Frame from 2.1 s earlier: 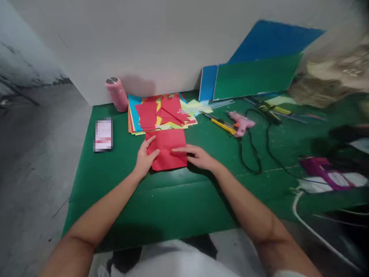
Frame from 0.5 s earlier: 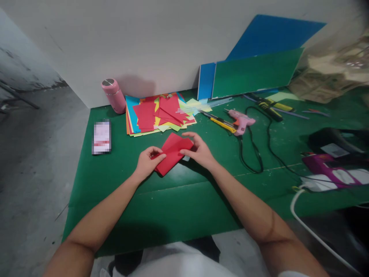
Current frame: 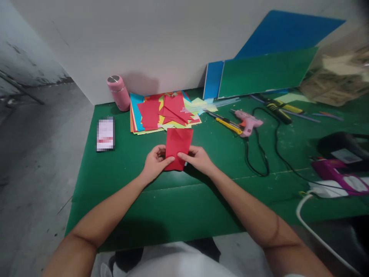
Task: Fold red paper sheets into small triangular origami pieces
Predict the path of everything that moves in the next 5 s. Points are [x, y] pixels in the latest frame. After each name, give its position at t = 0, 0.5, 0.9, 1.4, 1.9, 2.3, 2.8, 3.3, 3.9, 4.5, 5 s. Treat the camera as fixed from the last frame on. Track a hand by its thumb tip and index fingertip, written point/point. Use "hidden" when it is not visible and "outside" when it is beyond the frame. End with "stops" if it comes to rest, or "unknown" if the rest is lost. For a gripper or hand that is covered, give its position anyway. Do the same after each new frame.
red square paper sheet: [178, 149] [178, 153] [181, 155] [181, 155] [181, 156] [182, 158] [183, 161] [174, 156] stops
left hand: [175, 157]/[167, 149] [174, 154]/[167, 153] [176, 158]/[170, 153] [176, 158]/[170, 153] [175, 157]/[176, 153] [175, 159]/[176, 152] [175, 162]/[177, 148] [168, 156]/[167, 144] [168, 157]/[170, 152] [176, 169]/[169, 149] [173, 169]/[170, 150]
right hand: [177, 156]/[174, 152] [179, 154]/[176, 150] [181, 150]/[180, 147] [181, 150]/[180, 146] [185, 145]/[182, 144] [184, 144]/[183, 145] [185, 143]/[184, 147] [178, 153]/[174, 152] [176, 156]/[170, 149] stops

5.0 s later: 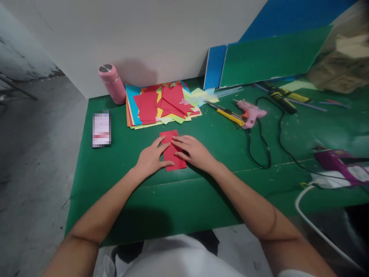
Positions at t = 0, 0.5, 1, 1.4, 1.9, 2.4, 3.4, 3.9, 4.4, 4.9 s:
left hand: [173, 163]/[169, 144] [174, 163]/[169, 144] [175, 163]/[169, 143] [175, 165]/[169, 144] [174, 164]/[169, 144] [173, 164]/[169, 145] [174, 163]/[171, 146] [173, 164]/[167, 148] [166, 144]/[165, 150] [165, 145]/[160, 142]
right hand: [174, 152]/[168, 142] [175, 151]/[169, 143] [175, 152]/[169, 143] [180, 158]/[174, 143] [180, 159]/[180, 144] [176, 131]/[181, 133] [170, 127]/[174, 129] [171, 135]/[170, 130] [175, 139]/[173, 135] [171, 141]/[170, 141]

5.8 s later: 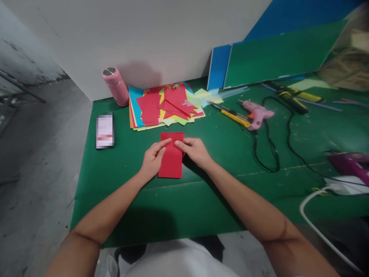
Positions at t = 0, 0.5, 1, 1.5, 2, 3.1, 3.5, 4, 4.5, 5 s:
red square paper sheet: [171, 155] [169, 149] [164, 147] [159, 142] [167, 139] [167, 150] [166, 149] [167, 149] [163, 154] [161, 163]
left hand: [165, 147]/[171, 140] [166, 146]/[162, 131] [160, 142]/[155, 129] [155, 137]/[148, 126] [157, 140]/[162, 133] [165, 144]/[165, 144] [158, 140]/[160, 140] [161, 144]/[164, 143] [162, 140]/[162, 142] [168, 150]/[168, 153]
right hand: [174, 142]/[174, 147] [173, 146]/[171, 149] [174, 154]/[176, 142] [179, 147]/[177, 143] [176, 143]/[178, 146] [172, 145]/[176, 147] [174, 147]/[178, 138] [178, 144]/[180, 138] [174, 157]/[175, 152] [172, 172]/[175, 170]

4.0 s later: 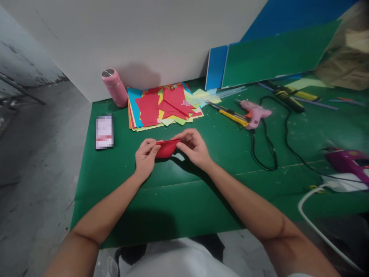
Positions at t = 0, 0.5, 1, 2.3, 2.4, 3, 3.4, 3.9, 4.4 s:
red square paper sheet: [166, 149] [162, 154] [160, 163] [164, 151] [165, 152] [163, 154] [166, 158] [160, 151] [164, 148]
left hand: [160, 144]/[163, 143] [161, 141]/[161, 142] [167, 150]/[167, 153] [158, 141]/[160, 139] [159, 142]/[161, 141] [156, 142]/[158, 146] [165, 146]/[163, 148] [156, 141]/[153, 144] [165, 145]/[159, 141]
right hand: [177, 144]/[179, 138] [173, 157]/[173, 152] [171, 171]/[174, 170] [173, 143]/[175, 145] [173, 143]/[174, 146] [172, 146]/[171, 147] [174, 145]/[172, 148] [167, 151]/[170, 155] [172, 146]/[175, 150]

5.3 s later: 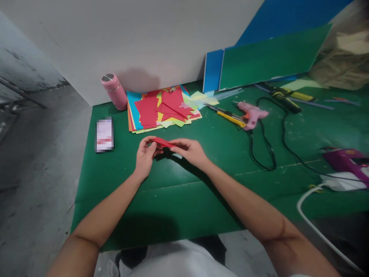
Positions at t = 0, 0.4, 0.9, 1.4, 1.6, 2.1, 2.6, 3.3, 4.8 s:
red square paper sheet: [164, 143] [165, 141] [168, 139] [168, 149] [172, 148] [166, 158] [168, 148] [173, 156] [172, 159]
left hand: [156, 142]/[155, 138] [160, 144]/[152, 136] [165, 150]/[165, 144] [173, 158]/[171, 156] [175, 160]/[173, 157] [170, 155]/[159, 142] [155, 143]/[146, 134] [163, 154]/[171, 152] [175, 165]/[173, 146]
right hand: [170, 149]/[167, 144] [174, 143]/[173, 144] [176, 143]/[180, 144] [173, 143]/[172, 141] [175, 141]/[176, 141] [167, 156]/[174, 157] [182, 137]/[188, 139] [182, 143]/[177, 135] [175, 155]/[169, 155]

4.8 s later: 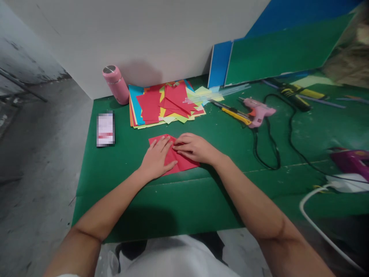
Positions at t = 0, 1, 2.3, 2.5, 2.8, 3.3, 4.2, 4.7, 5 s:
left hand: [177, 162]/[175, 143] [176, 161]/[174, 143] [176, 161]/[173, 140] [176, 161]/[173, 140] [176, 161]/[173, 140] [176, 161]/[173, 140] [158, 140]/[146, 127] [157, 145]/[156, 130] [159, 146]/[168, 138]
right hand: [177, 151]/[171, 151] [177, 152]/[171, 151] [177, 151]/[172, 151] [176, 152]/[172, 152] [176, 151]/[174, 153] [183, 141]/[180, 142] [179, 148]/[172, 149] stops

